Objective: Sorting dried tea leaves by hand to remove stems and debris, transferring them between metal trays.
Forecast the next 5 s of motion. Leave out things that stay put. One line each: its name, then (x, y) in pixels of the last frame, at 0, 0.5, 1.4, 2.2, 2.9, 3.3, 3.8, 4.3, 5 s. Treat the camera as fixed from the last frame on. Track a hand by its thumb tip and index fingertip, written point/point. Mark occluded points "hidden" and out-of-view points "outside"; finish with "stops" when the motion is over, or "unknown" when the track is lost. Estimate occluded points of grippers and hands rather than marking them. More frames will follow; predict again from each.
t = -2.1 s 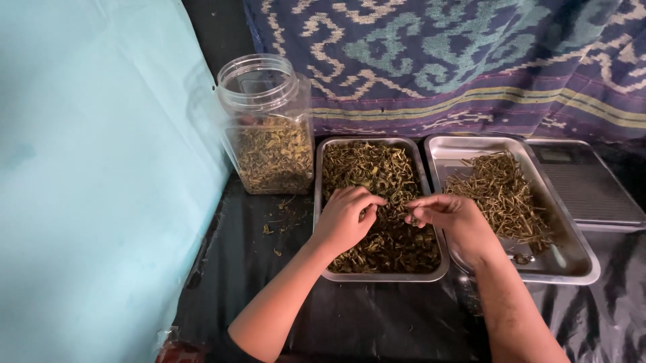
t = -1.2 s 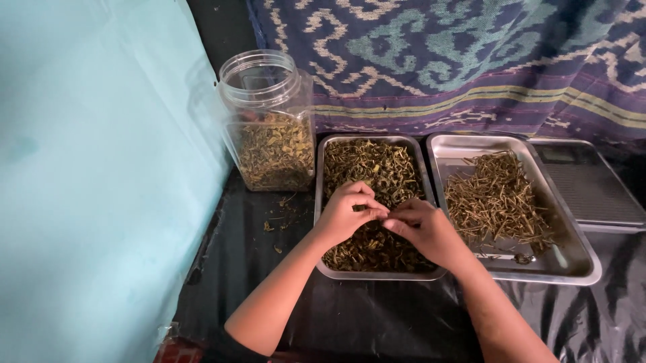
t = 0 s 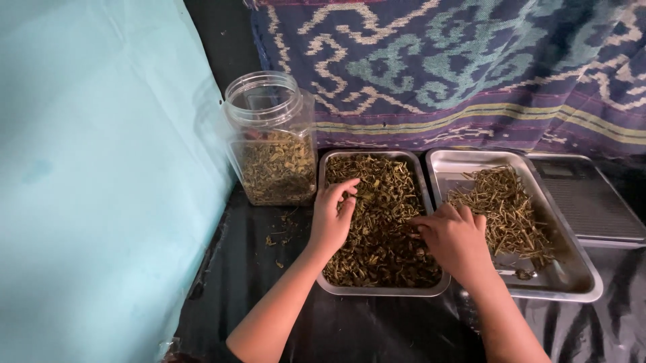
left hand: (353, 197)/(360, 181) (370, 218)/(373, 208) (374, 219)/(371, 219) (352, 192)/(358, 182) (330, 197)/(338, 194) (340, 205)/(348, 204) stops
right hand: (420, 227)/(417, 223) (425, 210)/(424, 198) (393, 185)/(393, 187) (420, 205)/(419, 181) (378, 239)/(377, 229) (401, 218)/(403, 211) (373, 228)/(376, 219) (378, 210)/(380, 212) (370, 223)/(376, 219)

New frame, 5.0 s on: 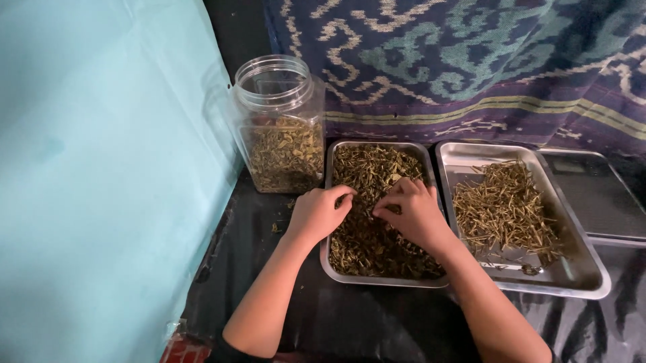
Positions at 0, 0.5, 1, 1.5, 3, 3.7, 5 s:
left hand: (348, 195)/(352, 196) (349, 214)/(358, 213) (347, 214)/(350, 215) (342, 211)/(346, 209) (383, 221)/(381, 227) (391, 225)/(386, 224) (379, 234)/(374, 233)
right hand: (376, 213)/(382, 210) (479, 192)/(482, 185) (438, 198)/(438, 191) (387, 229)/(386, 220) (502, 191)/(503, 183) (399, 221)/(402, 218) (400, 243)/(402, 235)

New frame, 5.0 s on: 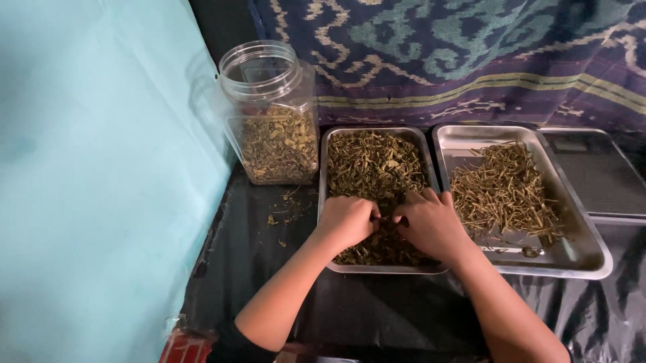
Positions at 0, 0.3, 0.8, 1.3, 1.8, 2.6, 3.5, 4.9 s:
left hand: (376, 222)/(371, 221) (376, 215)/(372, 214) (383, 210)/(380, 212) (391, 213)/(387, 215) (372, 192)/(362, 205) (336, 184)/(344, 181) (358, 185)/(360, 188) (369, 199)/(378, 188)
right hand: (398, 230)/(400, 222) (396, 226)/(404, 225) (469, 187)/(458, 186) (404, 223)/(396, 200) (483, 191)/(479, 184) (378, 244)/(380, 231) (378, 245)/(384, 234) (396, 213)/(400, 207)

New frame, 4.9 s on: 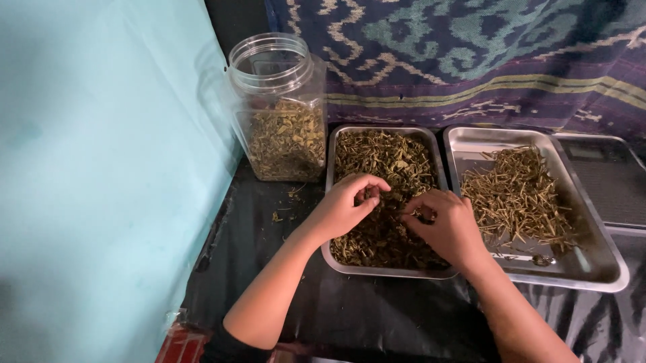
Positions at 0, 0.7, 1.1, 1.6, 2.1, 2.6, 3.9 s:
left hand: (376, 201)/(386, 191) (357, 209)/(363, 202) (358, 211)/(365, 207) (371, 200)/(369, 201) (369, 203)/(368, 204) (386, 204)/(377, 207) (351, 174)/(352, 160)
right hand: (403, 217)/(407, 211) (496, 196)/(507, 165) (393, 241)/(394, 231) (393, 237)/(398, 230) (394, 238)/(397, 230) (402, 221)/(401, 212) (505, 203)/(520, 163)

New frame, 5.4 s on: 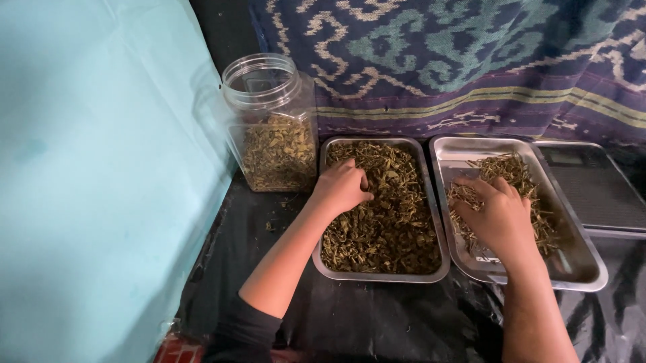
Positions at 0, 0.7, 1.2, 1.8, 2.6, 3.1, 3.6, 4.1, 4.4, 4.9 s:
small dried tea sprig: hidden (380, 197) (397, 213) hidden hidden hidden hidden hidden hidden hidden
small dried tea sprig: hidden hidden hidden hidden (373, 192) (401, 210) hidden hidden hidden hidden
small dried tea sprig: hidden hidden hidden hidden hidden hidden hidden (375, 183) (392, 199) (422, 201)
left hand: (372, 200)/(362, 188) (383, 199)/(378, 199) (390, 214)/(386, 209) (342, 182)/(351, 178) (372, 190)/(368, 188) (399, 208)/(394, 198) (365, 184)/(367, 170) (372, 185)/(374, 180) (389, 200)/(387, 198) (369, 189)/(370, 188)
right hand: (456, 205)/(459, 178) (435, 205)/(434, 188) (402, 212)/(407, 208) (488, 208)/(492, 180) (439, 207)/(441, 186) (405, 212)/(408, 205) (482, 187)/(482, 188) (453, 193)/(455, 192) (408, 208)/(406, 200) (424, 203)/(428, 198)

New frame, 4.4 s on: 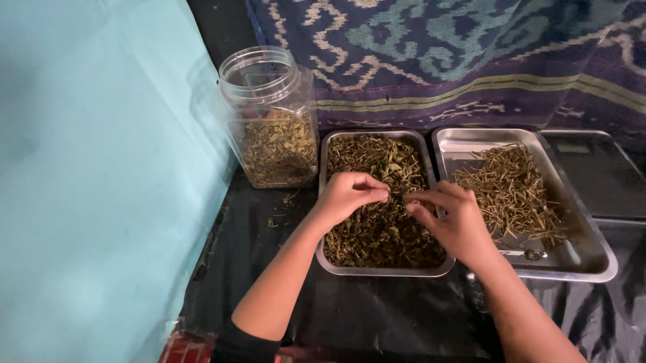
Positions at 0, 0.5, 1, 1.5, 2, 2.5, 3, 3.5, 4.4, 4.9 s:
small dried tea sprig: (393, 194) (424, 195) hidden hidden hidden hidden hidden hidden hidden hidden
small dried tea sprig: hidden hidden hidden hidden hidden (375, 207) (395, 214) hidden hidden hidden
left hand: (390, 195)/(388, 193) (369, 184)/(370, 183) (368, 199)/(372, 192) (355, 194)/(375, 196) (360, 198)/(368, 203) (375, 204)/(374, 208) (394, 212)/(394, 209) (357, 197)/(365, 199) (357, 210)/(358, 212) (367, 221)/(369, 224)
right hand: (409, 203)/(407, 195) (426, 197)/(430, 192) (484, 201)/(493, 196) (487, 189)/(486, 189) (475, 190)/(481, 187) (467, 188)/(471, 186) (395, 219)/(398, 216) (407, 217)/(420, 218) (403, 220)/(412, 222) (400, 224)/(397, 211)

